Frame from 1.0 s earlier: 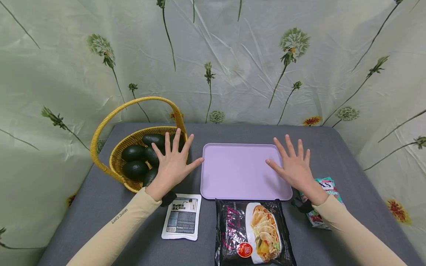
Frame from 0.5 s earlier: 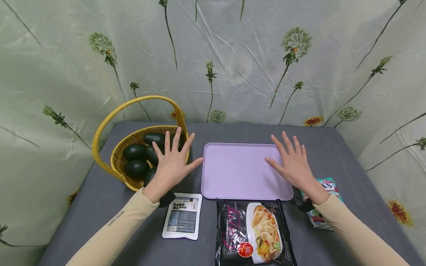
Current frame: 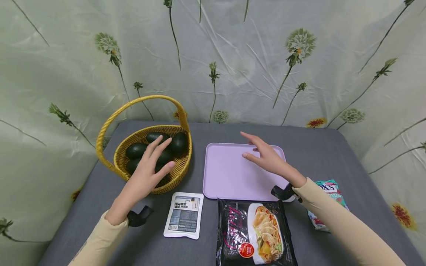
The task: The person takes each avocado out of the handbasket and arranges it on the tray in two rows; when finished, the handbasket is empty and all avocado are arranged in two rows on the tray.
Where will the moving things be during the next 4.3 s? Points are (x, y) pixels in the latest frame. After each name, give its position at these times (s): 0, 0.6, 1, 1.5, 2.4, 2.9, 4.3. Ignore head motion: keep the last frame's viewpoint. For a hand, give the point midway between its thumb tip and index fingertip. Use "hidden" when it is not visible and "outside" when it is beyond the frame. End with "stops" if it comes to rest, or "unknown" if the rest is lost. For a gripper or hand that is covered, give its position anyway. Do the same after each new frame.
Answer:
dark green avocado: (162, 156) (162, 156) (162, 156) (162, 156) (157, 159) (172, 150) (221, 154)
left hand: (170, 153) (126, 178) (131, 183) (137, 179) (137, 179) unknown
right hand: (240, 144) (195, 139) (166, 145) (153, 152) (152, 163) (165, 149) (217, 150)

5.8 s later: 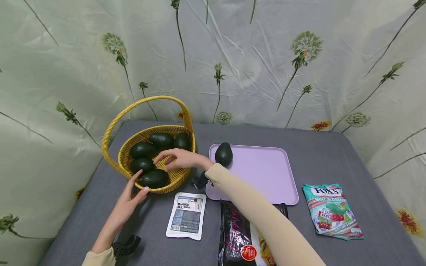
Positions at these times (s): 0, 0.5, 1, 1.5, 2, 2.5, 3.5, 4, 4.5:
dark green avocado: (154, 179) (154, 179) (160, 167) (213, 140) (255, 151) (251, 157) stops
right hand: (157, 167) (152, 176) (156, 163) (208, 134) (252, 143) (249, 150) (247, 152) (250, 152) (248, 146)

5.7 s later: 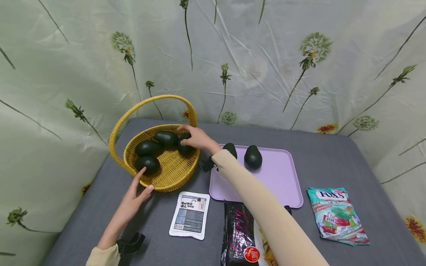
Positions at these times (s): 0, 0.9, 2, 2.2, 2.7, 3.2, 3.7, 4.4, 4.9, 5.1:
dark green avocado: (186, 145) (180, 150) (282, 157) (284, 161) stops
right hand: (176, 137) (173, 148) (278, 153) (279, 158) (279, 160) (282, 156) (268, 144) (186, 140) (162, 141) (159, 144)

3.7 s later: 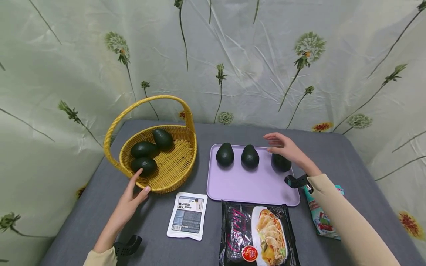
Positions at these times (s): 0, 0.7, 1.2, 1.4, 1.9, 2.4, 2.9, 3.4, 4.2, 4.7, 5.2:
dark green avocado: (163, 139) (163, 139) (162, 138) (161, 138) (166, 144) (201, 142) (224, 174) (224, 183) (216, 183) stops
right hand: (264, 143) (182, 140) (158, 142) (155, 145) (158, 144) (195, 141) (220, 173) (219, 181) (216, 179) (218, 180) (221, 179)

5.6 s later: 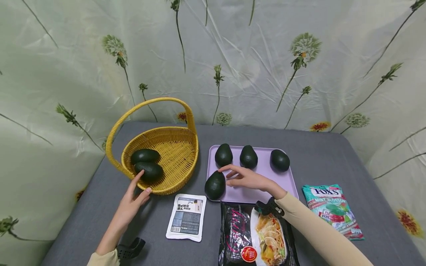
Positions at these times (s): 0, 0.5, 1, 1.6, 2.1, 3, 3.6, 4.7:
dark green avocado: (149, 171) (149, 171) (149, 171) (154, 172) (169, 165) (249, 170) (252, 186) (250, 188)
right hand: (220, 177) (201, 161) (155, 164) (146, 174) (160, 164) (245, 167) (247, 182) (250, 180)

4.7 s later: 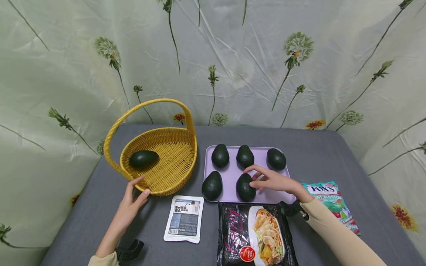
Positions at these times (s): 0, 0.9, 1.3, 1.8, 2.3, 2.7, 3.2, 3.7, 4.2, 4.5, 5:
dark green avocado: (144, 159) (144, 159) (144, 159) (140, 161) (141, 166) (159, 157) (198, 142) (269, 151) (288, 181) (287, 188) (285, 188)
right hand: (246, 179) (187, 148) (151, 154) (136, 157) (133, 164) (149, 156) (193, 140) (266, 149) (285, 176) (281, 185) (281, 185)

